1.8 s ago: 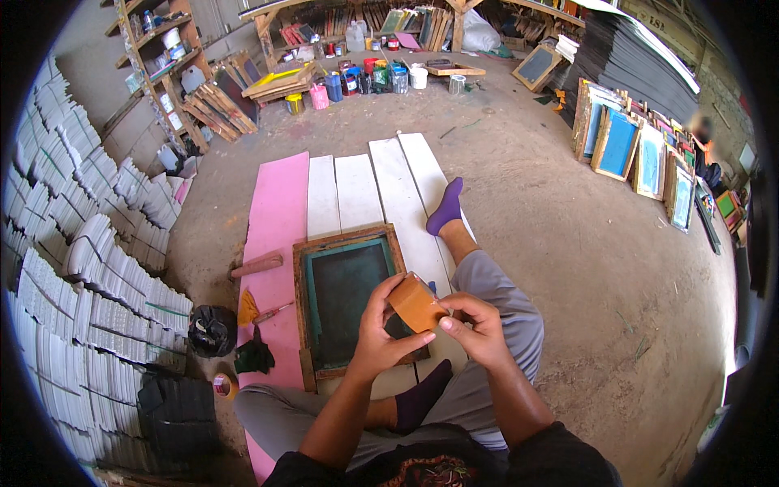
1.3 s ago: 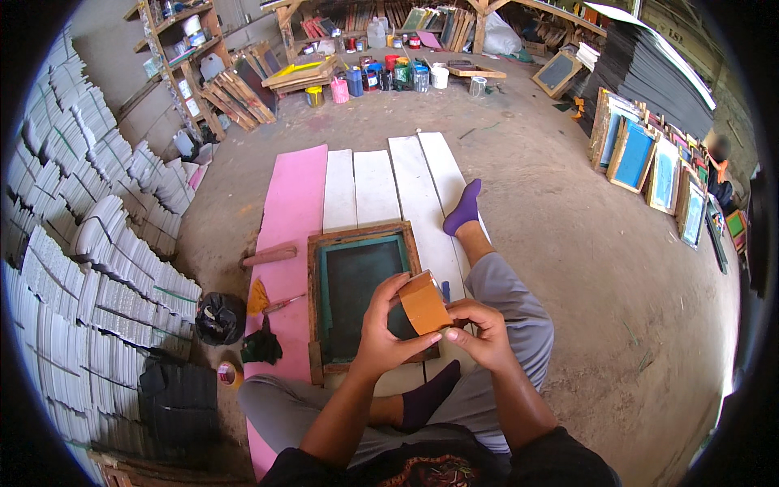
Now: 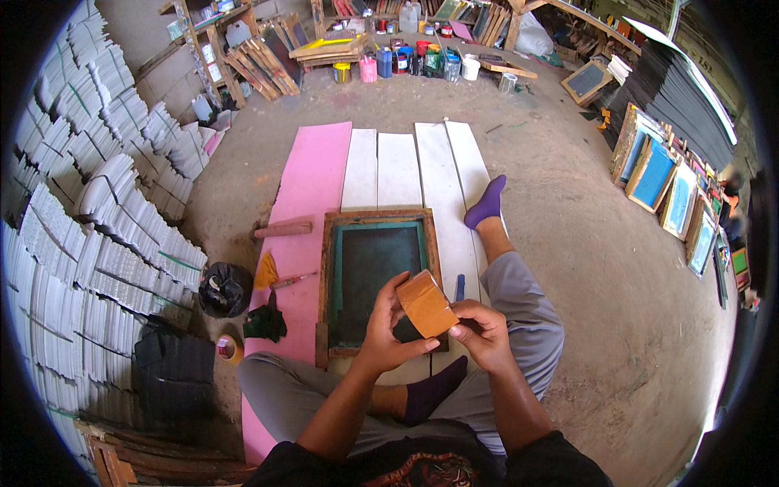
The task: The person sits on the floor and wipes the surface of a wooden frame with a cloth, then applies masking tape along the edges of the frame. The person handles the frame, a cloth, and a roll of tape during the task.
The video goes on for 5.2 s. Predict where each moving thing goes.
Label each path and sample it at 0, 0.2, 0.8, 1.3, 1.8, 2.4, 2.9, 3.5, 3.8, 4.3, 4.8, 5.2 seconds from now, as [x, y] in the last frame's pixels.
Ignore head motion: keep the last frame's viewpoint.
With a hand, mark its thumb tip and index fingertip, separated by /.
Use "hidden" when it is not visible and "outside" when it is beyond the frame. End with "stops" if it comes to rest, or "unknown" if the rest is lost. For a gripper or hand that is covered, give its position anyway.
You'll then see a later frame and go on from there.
brown tape roll: [426, 304] [426, 303] [411, 321] [406, 309] [408, 309] [413, 308] [408, 309] [407, 307] [410, 307] [404, 299] [396, 294] [397, 293]
left hand: [437, 344]/[405, 273] [436, 339]/[404, 273] [386, 302]/[406, 286] [382, 291]/[399, 280] [392, 291]/[402, 279] [397, 290]/[407, 281] [392, 291]/[400, 283] [391, 290]/[400, 283] [394, 289]/[403, 284] [388, 288]/[389, 277] [389, 291]/[371, 271] [392, 292]/[371, 272]
right hand: [451, 328]/[448, 316] [447, 328]/[446, 312] [425, 341]/[429, 293] [412, 334]/[419, 301] [417, 333]/[417, 317] [421, 331]/[423, 320] [412, 328]/[417, 319] [416, 324]/[417, 315] [419, 325]/[420, 318] [431, 311]/[431, 297] [420, 312]/[423, 307] [423, 310]/[426, 310]

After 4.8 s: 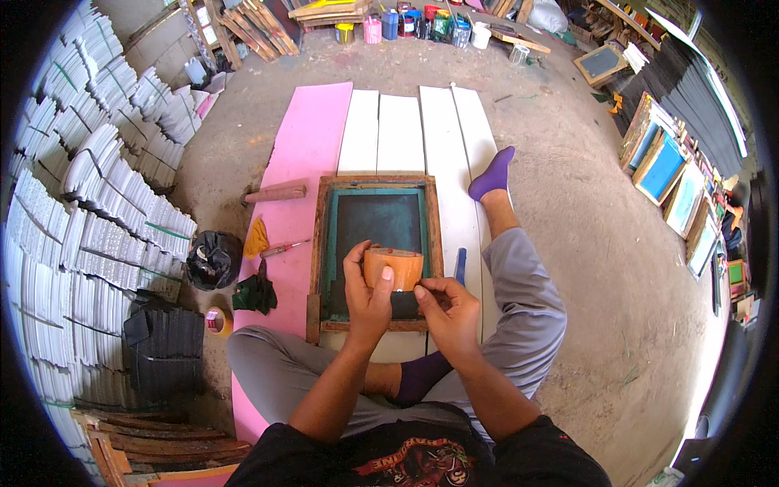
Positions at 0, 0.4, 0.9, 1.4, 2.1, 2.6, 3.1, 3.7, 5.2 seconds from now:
brown tape roll: [394, 269] [394, 269] [397, 271] [398, 273] [399, 276] [396, 274] [397, 278] [383, 282] [413, 291]
left hand: [387, 267]/[367, 242] [389, 268]/[367, 244] [393, 270]/[373, 248] [392, 269]/[374, 250] [388, 271]/[375, 254] [386, 269]/[372, 254] [380, 272]/[371, 257] [359, 283]/[365, 269] [378, 276]/[377, 277]
right hand: [419, 290]/[423, 285] [422, 288]/[426, 288] [425, 288]/[431, 286] [424, 288]/[427, 288] [432, 278]/[434, 282] [426, 281]/[429, 277] [432, 276]/[431, 280] [427, 265]/[423, 269] [407, 303]/[419, 278]

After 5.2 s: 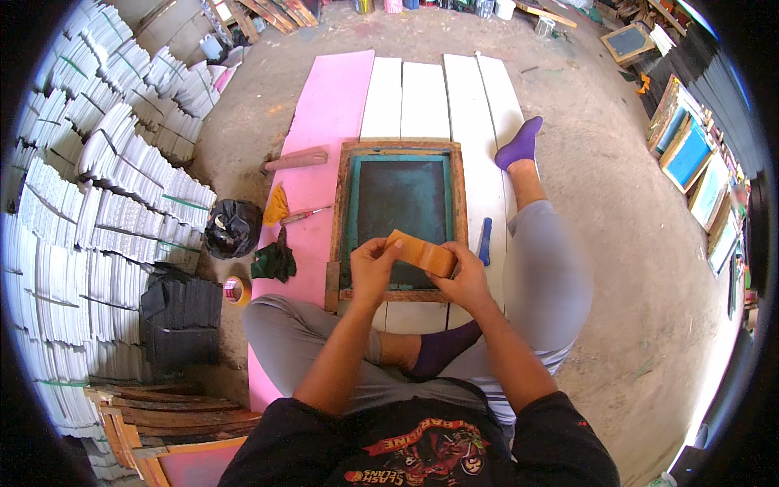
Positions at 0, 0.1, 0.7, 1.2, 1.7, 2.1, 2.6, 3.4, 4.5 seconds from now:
brown tape roll: [436, 259] [434, 260] [440, 272] [449, 311] [447, 281] [457, 284] [474, 283] [481, 277] [481, 278]
left hand: [400, 243]/[399, 244] [393, 246]/[393, 248] [376, 266]/[375, 272] [364, 291]/[357, 293] [367, 259]/[363, 262] [364, 278]/[360, 281] [357, 279]/[353, 281] [351, 276]/[348, 278] [360, 271]/[356, 268]
right hand: [430, 272]/[442, 247] [430, 271]/[439, 246] [437, 284]/[435, 258] [456, 314]/[462, 295] [452, 290]/[462, 272] [446, 298]/[457, 272] [468, 301]/[474, 273] [474, 293]/[481, 269] [477, 290]/[483, 268]

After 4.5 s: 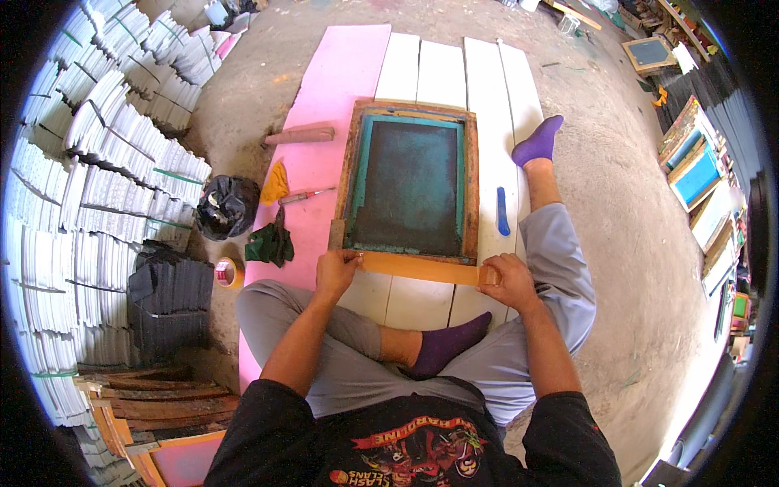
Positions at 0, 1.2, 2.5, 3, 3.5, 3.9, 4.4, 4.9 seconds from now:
blue utility knife: [503, 212] [503, 212] [498, 201] [510, 212] [477, 271] [477, 269] [472, 263] [469, 264]
left hand: [361, 258]/[356, 255] [351, 251]/[344, 251] stops
right hand: [481, 288]/[489, 266] [476, 277]/[480, 262] [489, 213]/[508, 207] [506, 225]/[507, 224] [475, 283]/[483, 263] [473, 281]/[482, 261] [469, 285]/[478, 262] [468, 286]/[476, 261]

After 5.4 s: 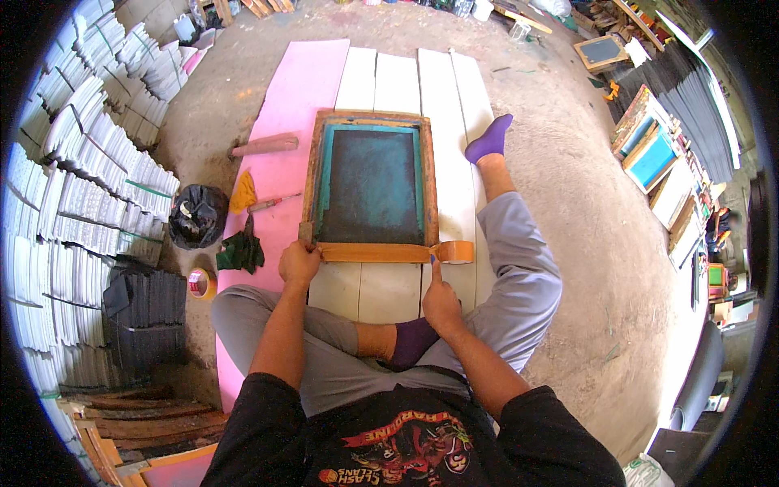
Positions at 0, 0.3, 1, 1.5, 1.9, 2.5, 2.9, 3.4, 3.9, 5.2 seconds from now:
brown tape roll: [455, 252] [455, 252] [462, 260] [460, 228] [457, 183] stops
strip of brown tape: hidden hidden [379, 255] [355, 216] [294, 143] [341, 117] [356, 164] [359, 187] [369, 231] [367, 238]
blue utility knife: [433, 259] [435, 281] [465, 244] [475, 216] [453, 186] [460, 217] stops
left hand: [318, 249]/[312, 250] [319, 248]/[312, 249] [315, 250]/[309, 252] [280, 196]/[276, 199] [285, 118]/[273, 114] [348, 113]/[344, 104] [355, 152]/[351, 135] [292, 167]/[284, 161] [308, 227]/[307, 226] [308, 238]/[306, 234]
right hand: [435, 290]/[441, 263] [433, 299]/[443, 270] [460, 257]/[470, 260] [472, 226]/[475, 230] [450, 196]/[457, 191] [408, 189]/[419, 166] [360, 194]/[349, 178] [414, 218]/[413, 216] [433, 232]/[432, 232] [428, 240]/[428, 236]

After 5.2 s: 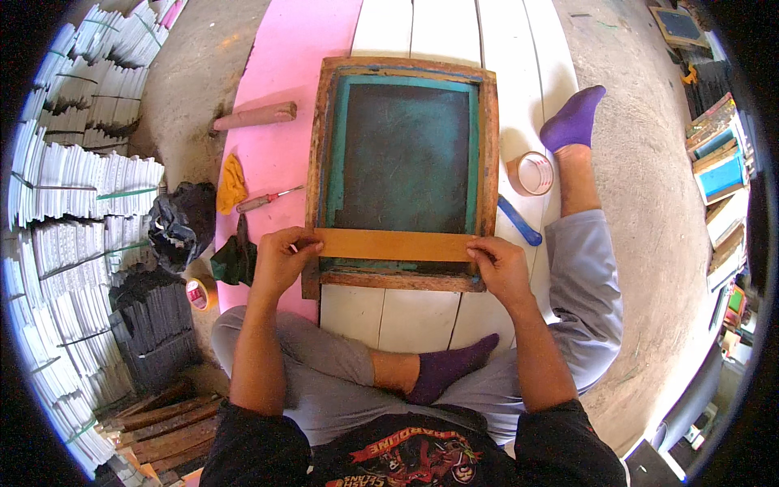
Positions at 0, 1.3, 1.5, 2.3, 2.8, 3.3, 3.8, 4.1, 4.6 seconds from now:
strip of brown tape: [394, 246] [396, 275] [396, 268] [399, 263] [400, 265] stops
left hand: [316, 245]/[314, 238] [324, 275]/[322, 268] [324, 266]/[323, 262] [323, 266]/[323, 267] [326, 265]/[324, 267] [329, 264]/[326, 266] stops
right hand: [474, 250]/[475, 243] [474, 281]/[473, 274] [472, 274]/[470, 268] [471, 272]/[466, 266] [472, 274]/[466, 269] [472, 275]/[467, 271] stops

